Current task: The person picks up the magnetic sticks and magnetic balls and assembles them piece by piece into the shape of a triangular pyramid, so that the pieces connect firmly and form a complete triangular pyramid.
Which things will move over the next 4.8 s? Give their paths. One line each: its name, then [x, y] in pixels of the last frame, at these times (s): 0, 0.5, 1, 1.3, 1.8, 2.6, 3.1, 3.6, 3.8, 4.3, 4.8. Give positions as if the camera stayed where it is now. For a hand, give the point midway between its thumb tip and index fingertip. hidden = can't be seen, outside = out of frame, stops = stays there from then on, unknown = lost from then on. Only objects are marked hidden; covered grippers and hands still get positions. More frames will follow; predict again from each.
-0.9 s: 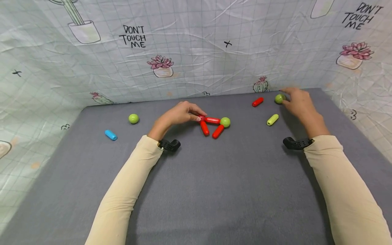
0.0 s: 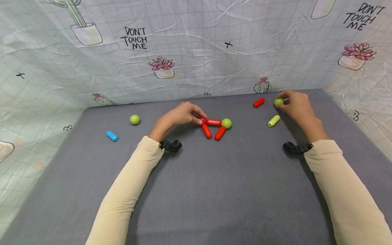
green magnetic ball: [279, 103] [255, 108] [235, 127] [234, 124] [240, 134] [238, 131] [235, 132] stops
left hand: [203, 121] [206, 129] [209, 133] [213, 129] [220, 125] [220, 125] [218, 124] [216, 124] [215, 126] [213, 127] [210, 128]
right hand: [277, 101] [253, 110] [233, 127] [232, 126] [239, 135] [238, 131] [233, 133] [229, 137] [229, 135] stops

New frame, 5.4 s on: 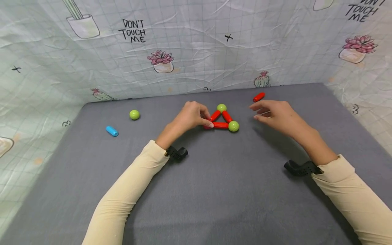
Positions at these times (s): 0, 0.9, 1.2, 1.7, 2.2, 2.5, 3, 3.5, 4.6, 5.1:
yellow-green magnetic stick: [274, 115] [274, 115] [274, 115] [272, 113] [272, 113] [271, 110] [264, 103] [243, 99] [224, 104] [223, 107]
right hand: [252, 114] [276, 113] [275, 113] [274, 114] [274, 113] [272, 110] [262, 101] [241, 96] [222, 102] [223, 105]

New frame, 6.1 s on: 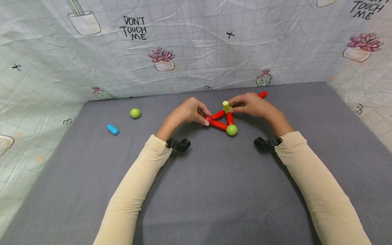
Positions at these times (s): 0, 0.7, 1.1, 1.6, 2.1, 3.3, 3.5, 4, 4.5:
green magnetic ball: [232, 130] [221, 131] stops
blue magnetic stick: [113, 129] [113, 129] [113, 129] [112, 130] [114, 132] [119, 128] [120, 125] [138, 120] [177, 108]
left hand: [209, 121] [176, 98] [111, 111] [110, 124] [112, 128] [120, 128] [120, 126] [139, 122] [177, 109]

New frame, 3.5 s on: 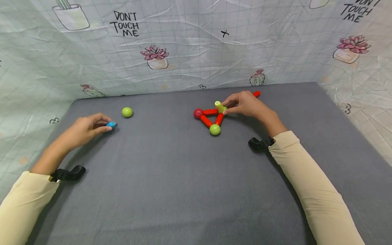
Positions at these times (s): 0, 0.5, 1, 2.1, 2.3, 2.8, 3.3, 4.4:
blue magnetic stick: [111, 125] [130, 120] [171, 107] [197, 106] [200, 106] [202, 108] stops
left hand: [111, 126] [131, 121] [171, 109] [197, 107] [201, 108] [202, 109] [203, 110] [198, 114]

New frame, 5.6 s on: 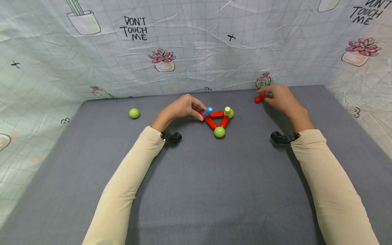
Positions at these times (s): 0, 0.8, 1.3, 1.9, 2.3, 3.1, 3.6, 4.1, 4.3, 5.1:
red magnetic stick: [260, 99] [259, 101] [259, 102] [254, 103] [251, 103] [245, 110] [246, 114] [245, 116] [243, 117] [234, 122]
right hand: [260, 95] [260, 98] [260, 102] [257, 101] [253, 102] [248, 109] [248, 114] [247, 115] [244, 117] [235, 121]

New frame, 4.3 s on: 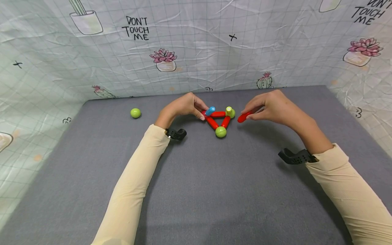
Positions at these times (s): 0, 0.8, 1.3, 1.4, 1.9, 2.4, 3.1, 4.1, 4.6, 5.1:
red magnetic stick: [244, 116] [235, 121] [229, 123] [229, 123] [225, 122] [223, 122] stops
right hand: [245, 117] [236, 121] [229, 121] [228, 122] [224, 119] [223, 120] [221, 120] [231, 106] [234, 112] [230, 111]

